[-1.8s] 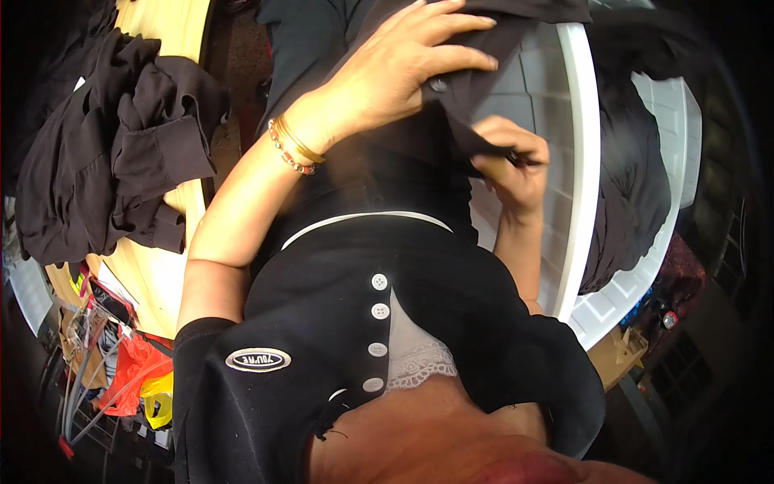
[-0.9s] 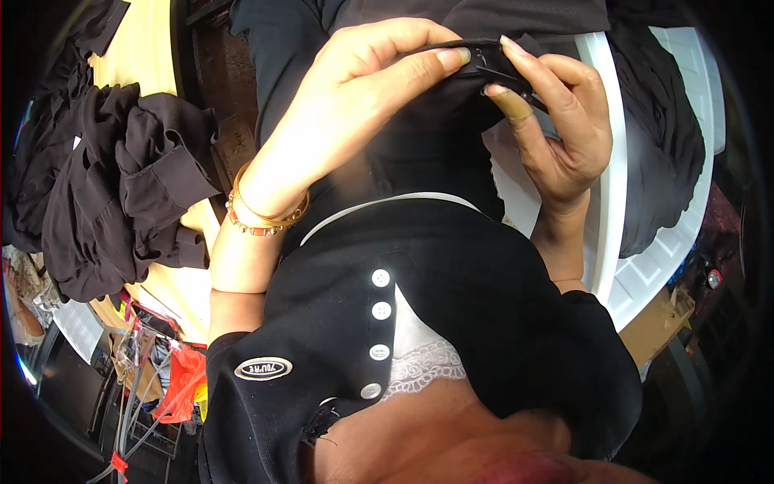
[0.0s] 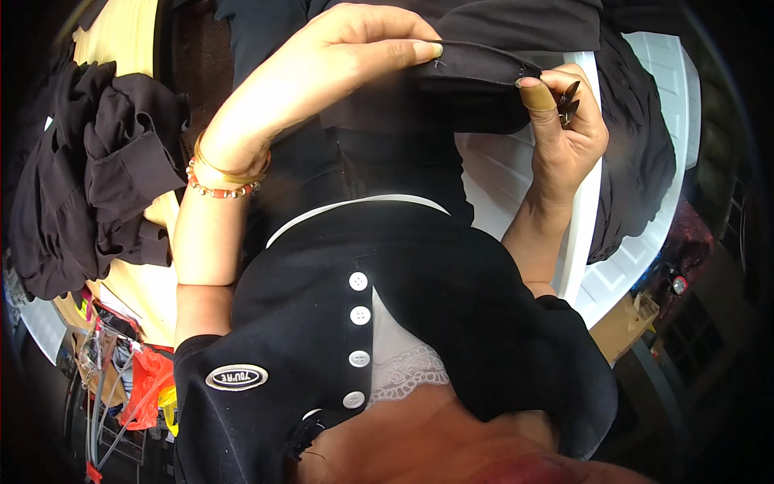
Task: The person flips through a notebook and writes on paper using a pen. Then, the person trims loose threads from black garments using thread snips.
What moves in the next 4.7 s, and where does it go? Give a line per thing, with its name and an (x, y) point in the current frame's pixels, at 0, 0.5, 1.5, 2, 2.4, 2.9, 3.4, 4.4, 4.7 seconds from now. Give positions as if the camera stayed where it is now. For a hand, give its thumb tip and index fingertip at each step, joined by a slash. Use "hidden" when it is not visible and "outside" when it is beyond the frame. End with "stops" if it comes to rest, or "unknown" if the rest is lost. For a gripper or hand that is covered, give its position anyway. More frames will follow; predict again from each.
black thread snips: (566, 104) (505, 98) (420, 129) (404, 145) (359, 142) (355, 143) (401, 148) (616, 202) (369, 222)
black shirt: (466, 60) (480, 44) (444, 30) outside (50, 248) (63, 253) stops
black shirt: hidden hidden hidden hidden hidden hidden (649, 168) (632, 167) (542, 128)
left hand: (421, 54)/(431, 51) (458, 46)/(476, 52) (408, 64)/outside (268, 12)/outside unknown
right hand: (514, 86)/(527, 80) (468, 94)/(485, 60) (405, 134)/(409, 116) (392, 159)/(371, 132) (356, 163)/(337, 144) (350, 158)/(341, 140) (576, 169)/(580, 142) (576, 222)/(613, 186) (321, 286)/(347, 250)

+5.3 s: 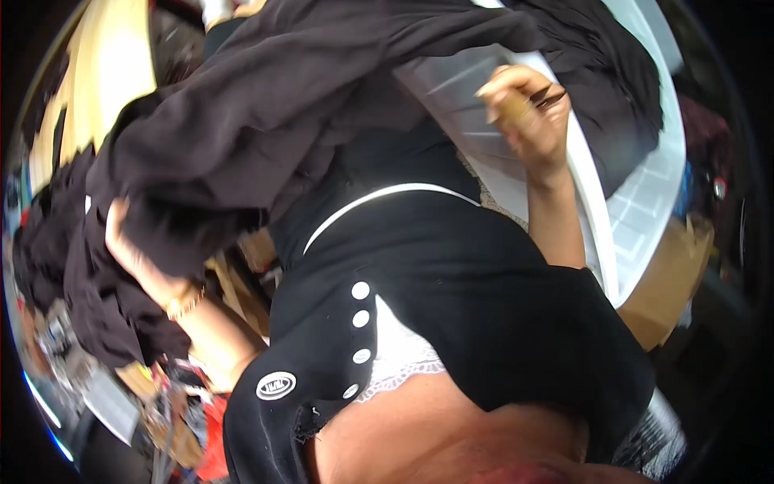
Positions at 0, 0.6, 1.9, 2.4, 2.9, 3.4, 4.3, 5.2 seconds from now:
black thread snips: (543, 99) (419, 81) (443, 85) (427, 97) (433, 87) (401, 84) (394, 78) (422, 65)
black shirt: (284, 109) (300, 117) (303, 131) (296, 137) (288, 136) (303, 127) (302, 130) (305, 143)
left hand: (131, 193)/(145, 170) (325, 161)/(307, 115) (382, 88)/(382, 78) (374, 100)/(372, 90) (351, 93)/(355, 92) (334, 91)/(338, 84) (332, 86)/(336, 79) (334, 94)/(346, 84)
right hand: (489, 101)/(476, 94) (397, 103)/(404, 96) (424, 89)/(424, 71) (407, 100)/(407, 78) (409, 99)/(409, 68) (383, 99)/(376, 65) (382, 94)/(372, 61) (394, 73)/(389, 44)

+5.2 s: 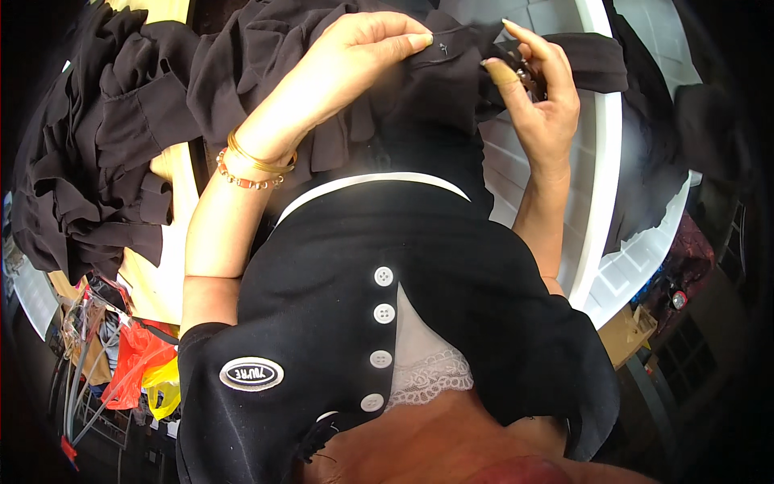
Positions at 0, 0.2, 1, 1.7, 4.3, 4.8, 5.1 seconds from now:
black thread snips: (525, 73) (490, 77) (504, 69) hidden hidden hidden hidden
black shirt: (345, 79) (344, 82) (338, 85) (405, 19) (450, 44) (455, 44) (418, 90)
left hand: (420, 45)/(433, 42) (420, 40)/(436, 39) (438, 49)/(446, 47) (321, 173)/(313, 161) (275, 72)/(335, 41) (456, 4)/outside unknown
right hand: (491, 62)/(507, 33) (464, 82)/(472, 45) (469, 72)/(480, 38) unknown

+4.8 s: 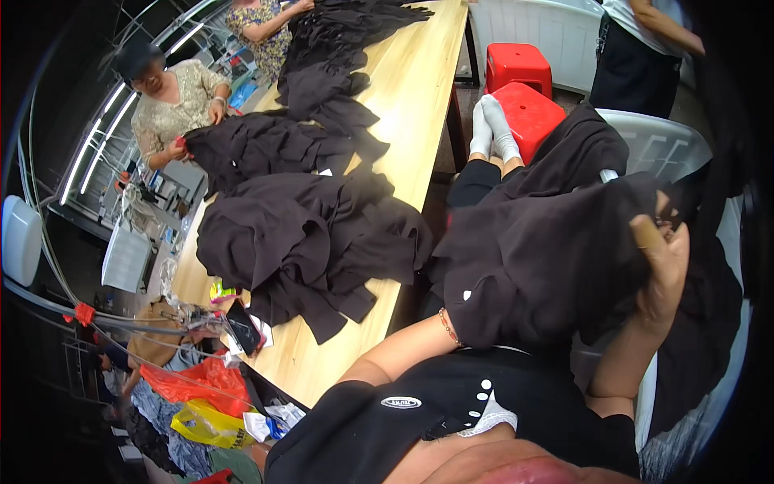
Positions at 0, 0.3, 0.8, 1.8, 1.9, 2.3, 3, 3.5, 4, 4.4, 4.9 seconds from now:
black thread snips: (664, 223) (610, 239) (551, 243) hidden hidden hidden hidden (588, 295) (589, 297) (585, 294) (597, 277)
black shirt: (544, 260) (530, 274) (498, 287) (449, 282) (449, 285) (433, 285) (494, 303) (511, 310) (496, 313) (497, 302) (324, 221)
left hand: (548, 243)/(552, 219) (555, 205)/(552, 174) (505, 256)/(514, 229) (321, 218)/(312, 199) (350, 237)/(331, 210) (333, 281)/(315, 243) (400, 333)/(396, 312) (471, 293)/(466, 279) (421, 308)/(423, 300) (452, 323)/(455, 289) (113, 173)/(121, 167)
right hand: (643, 225)/(637, 201) (577, 246)/(577, 229) (515, 252)/(530, 199) (591, 307)/(595, 307) (587, 305)/(589, 301) (502, 266)/(504, 244) (582, 283)/(578, 271) (568, 304)/(570, 297) (569, 305)/(574, 306) (565, 306)/(578, 308) (579, 283)/(575, 269)

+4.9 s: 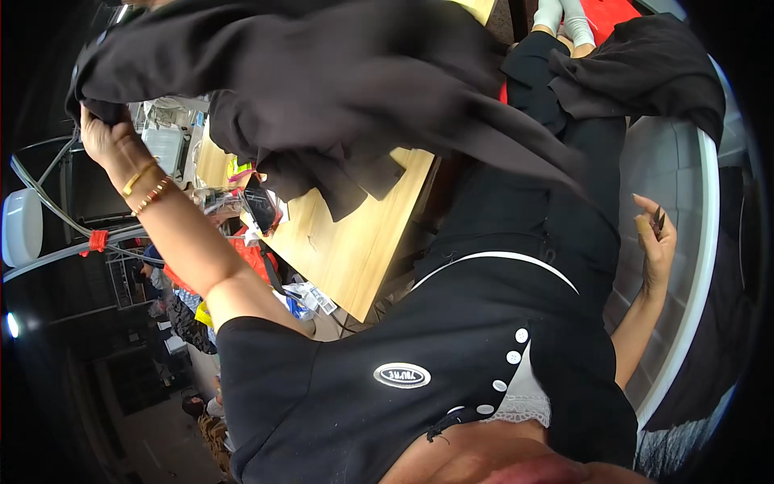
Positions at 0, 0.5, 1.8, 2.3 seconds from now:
black thread snips: (658, 221) (644, 232) (647, 192) (663, 186)
black shirt: (339, 79) (392, 80) stops
black shirt: (641, 70) (641, 70) (626, 114) (640, 107)
left hand: (86, 102)/(95, 91) outside (599, 160)/(605, 141) (609, 100)/(604, 88)
right hand: (638, 218)/(637, 198) (622, 228)/(620, 213) (627, 177)/(630, 160) (647, 171)/(654, 157)

